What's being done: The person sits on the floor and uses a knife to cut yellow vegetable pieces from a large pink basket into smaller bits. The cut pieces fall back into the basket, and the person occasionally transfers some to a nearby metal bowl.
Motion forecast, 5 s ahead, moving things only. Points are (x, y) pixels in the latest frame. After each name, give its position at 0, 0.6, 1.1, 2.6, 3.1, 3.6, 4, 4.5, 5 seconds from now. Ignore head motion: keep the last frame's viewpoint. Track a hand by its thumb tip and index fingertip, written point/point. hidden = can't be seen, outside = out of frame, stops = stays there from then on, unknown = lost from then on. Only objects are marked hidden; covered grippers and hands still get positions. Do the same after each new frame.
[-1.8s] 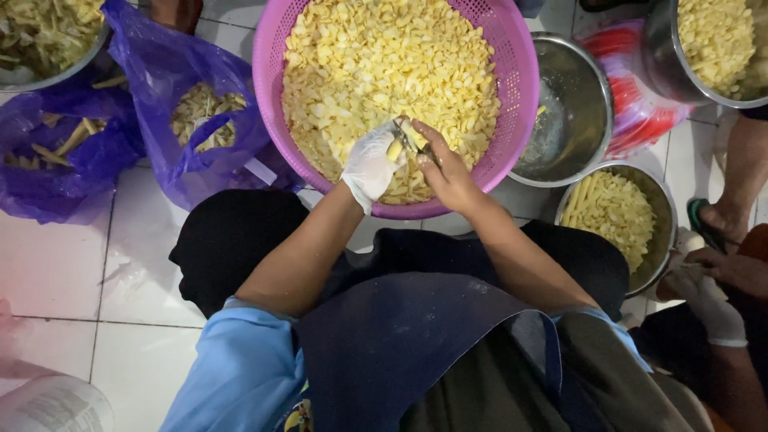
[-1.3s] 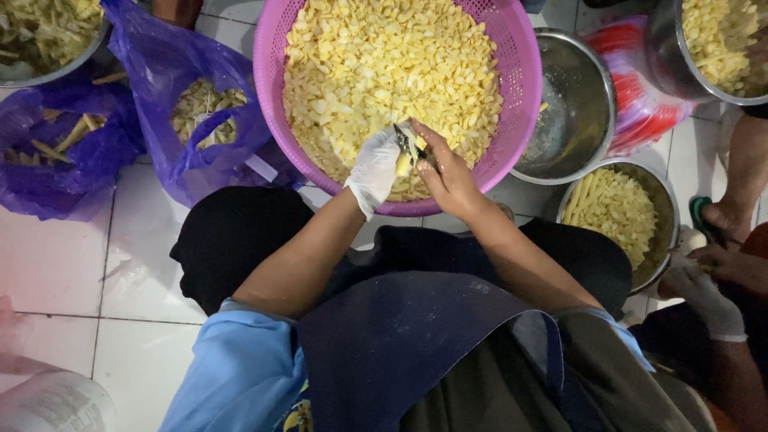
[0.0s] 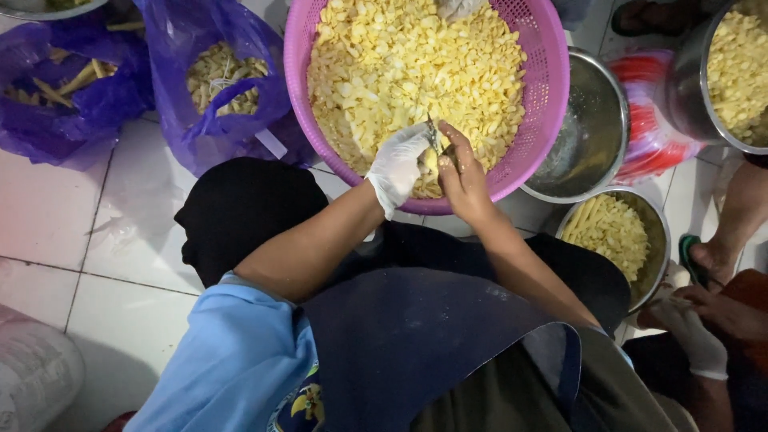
wooden-handled knife: (440, 151) (448, 148) (450, 148) (445, 153) (449, 153) (453, 147) (456, 145) (456, 156) (462, 154)
yellow baby corn bunch: (430, 154) (432, 148) (437, 141) (435, 126) (442, 125) (441, 126) (446, 119) (446, 120) (450, 131)
left hand: (430, 137)/(429, 132) (441, 140)/(435, 120) (448, 139)/(441, 117) (449, 138)/(440, 117) (441, 135)/(438, 117) (443, 140)/(439, 116) (449, 129)/(442, 110) (451, 124)/(444, 107) (454, 143)/(453, 128)
right hand: (446, 153)/(446, 119) (462, 142)/(459, 107) (455, 152)/(456, 112) (460, 145)/(458, 116) (457, 150)/(452, 135) (461, 146)/(462, 124) (471, 143)/(468, 116) (468, 149)/(467, 116) (468, 139)/(463, 132)

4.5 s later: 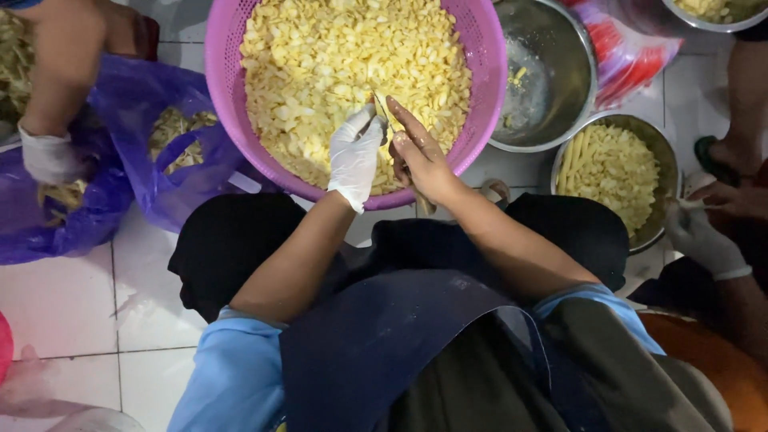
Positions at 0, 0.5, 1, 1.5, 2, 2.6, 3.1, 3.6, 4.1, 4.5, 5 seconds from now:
left hand: (385, 115)/(375, 101) (398, 132)/(392, 118) (396, 125)/(388, 111) (394, 120)/(386, 106) (388, 117)/(392, 106) (378, 125)/(383, 118) (370, 120)/(370, 101) (375, 124)/(371, 99) (378, 115)/(370, 99) (389, 131)/(389, 113) (392, 129)/(384, 114)
right hand: (403, 135)/(393, 103) (406, 124)/(400, 119) (405, 127)/(400, 117) (409, 120)/(405, 118) (404, 128)/(396, 107) (396, 138)/(384, 117) (393, 157)/(384, 122) (398, 154)/(387, 116) (391, 146)/(379, 105) (398, 140)/(395, 116) (406, 128)/(403, 119)

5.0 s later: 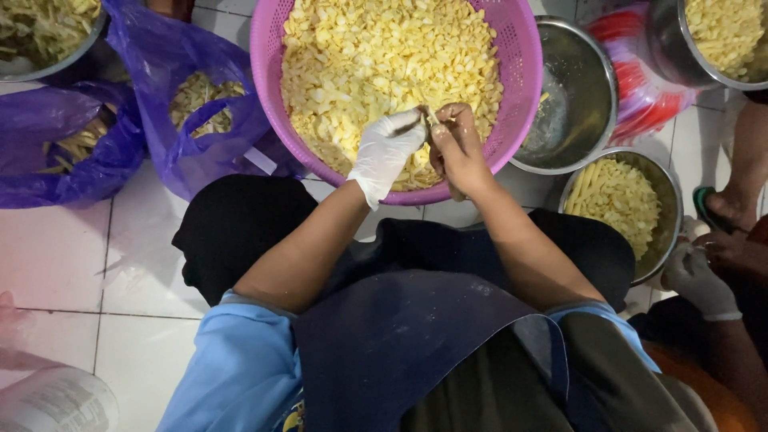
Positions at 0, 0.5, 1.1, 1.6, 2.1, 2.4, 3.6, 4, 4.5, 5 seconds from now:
wooden-handled knife: (437, 134) (430, 137) (431, 134) (507, 120) (456, 139) (459, 134) (467, 147) (442, 144) (441, 132) (439, 135)
yellow baby corn bunch: hidden hidden hidden hidden hidden hidden (432, 139) (414, 150) (416, 142) (415, 141)
left hand: (427, 127)/(421, 111) (419, 116)/(411, 106) (426, 125)/(418, 113) (403, 110)/(393, 111) (419, 118)/(425, 127) (426, 122)/(404, 125) (439, 150)/(440, 127) (417, 141)/(423, 119) (417, 130)/(425, 124) (418, 130)/(417, 128)
right hand: (443, 127)/(441, 117) (443, 140)/(431, 110) (437, 132)/(433, 119) (485, 124)/(487, 102) (434, 139)/(438, 121) (446, 137)/(446, 119) (461, 134)/(456, 140) (454, 150)/(442, 128) (439, 138)/(441, 100) (442, 137)/(442, 103)

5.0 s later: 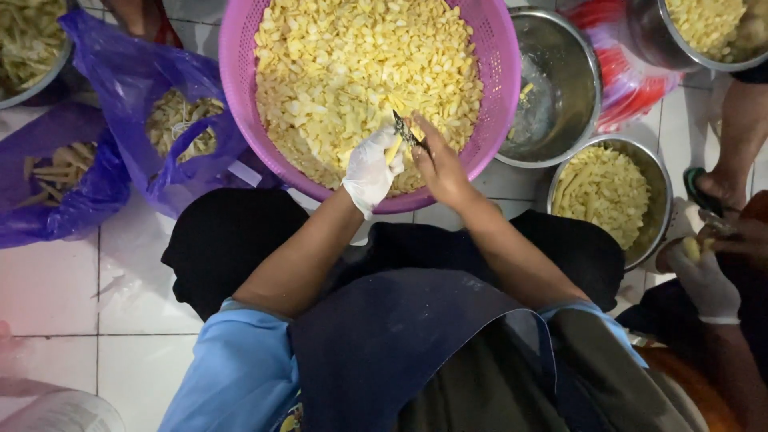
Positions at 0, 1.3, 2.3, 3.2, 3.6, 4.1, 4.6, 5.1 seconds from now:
yellow baby corn bunch: (394, 146) (396, 138) (401, 136) (404, 128) (412, 129) (407, 128) (406, 125) (404, 121)
left hand: (395, 135)/(394, 133) (400, 136)/(401, 119) (399, 132)/(402, 117) (415, 134)/(408, 117) (421, 146)/(415, 129) (420, 132)/(417, 115) (412, 126)/(406, 113) (409, 126)/(406, 113)
right hand: (418, 144)/(417, 109) (419, 152)/(416, 115) (421, 154)/(412, 118) (420, 150)/(418, 119) (427, 132)/(429, 123) (424, 142)/(420, 116) (429, 144)/(422, 124) (424, 145)/(416, 122)

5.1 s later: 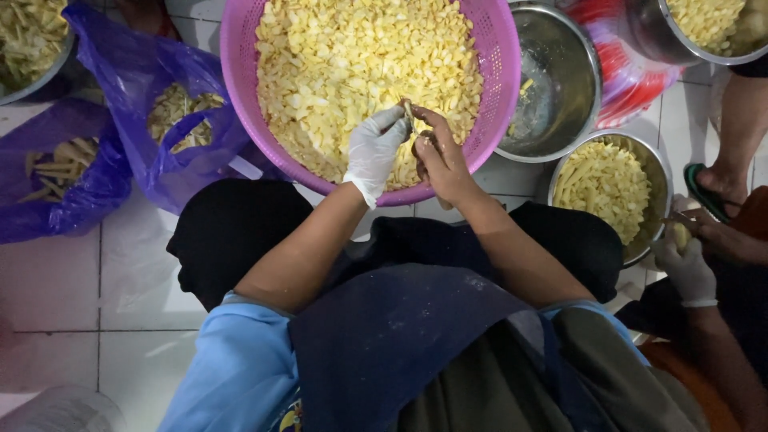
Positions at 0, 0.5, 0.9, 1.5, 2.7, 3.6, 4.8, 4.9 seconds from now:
wooden-handled knife: (418, 143) (416, 143) (415, 138) (489, 145) (418, 142) stops
left hand: (410, 121)/(407, 108) (411, 115)/(404, 103) (411, 130)/(404, 121) (399, 116)/(403, 102) (413, 158)/(403, 151) (413, 162)/(406, 150) (414, 158)/(404, 148) (416, 157)/(407, 146)
right hand: (425, 138)/(417, 115) (426, 140)/(418, 116) (416, 141)/(421, 128) (474, 120)/(470, 96) (508, 86)/(512, 78) (484, 60)/(485, 66) (492, 65)/(498, 51) (490, 68)/(490, 60)

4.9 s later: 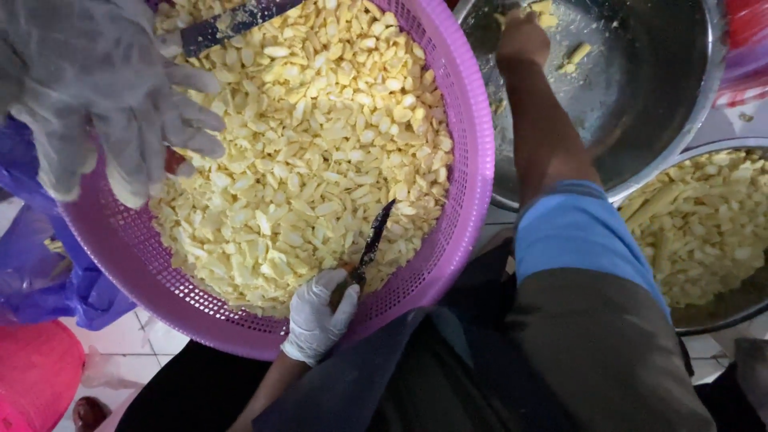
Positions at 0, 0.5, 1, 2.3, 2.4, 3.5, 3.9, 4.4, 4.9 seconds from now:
wooden-handled knife: (362, 263) (369, 295) (225, 354) outside (409, 362) (258, 375) (271, 357) (279, 378) (267, 371)
yellow baby corn bunch: (535, 14) hidden hidden hidden (301, 357) (294, 308) (307, 284) (296, 301) (303, 281)
left hand: (355, 290)/(344, 273) (353, 317)/(346, 298) (221, 384)/(242, 358) (351, 341)/(351, 354) (311, 334)/(313, 341) (296, 302)/(308, 255) (311, 274)/(322, 251) (305, 288)/(317, 258) (307, 274)/(316, 243)
right hand: (517, 39)/(519, 22) (605, 69)/(607, 54) (358, 315)/(350, 304) outside (394, 353)/(387, 374) (259, 388)/(244, 335) (272, 370)/(258, 327) (270, 385)/(253, 342) (268, 378)/(245, 340)

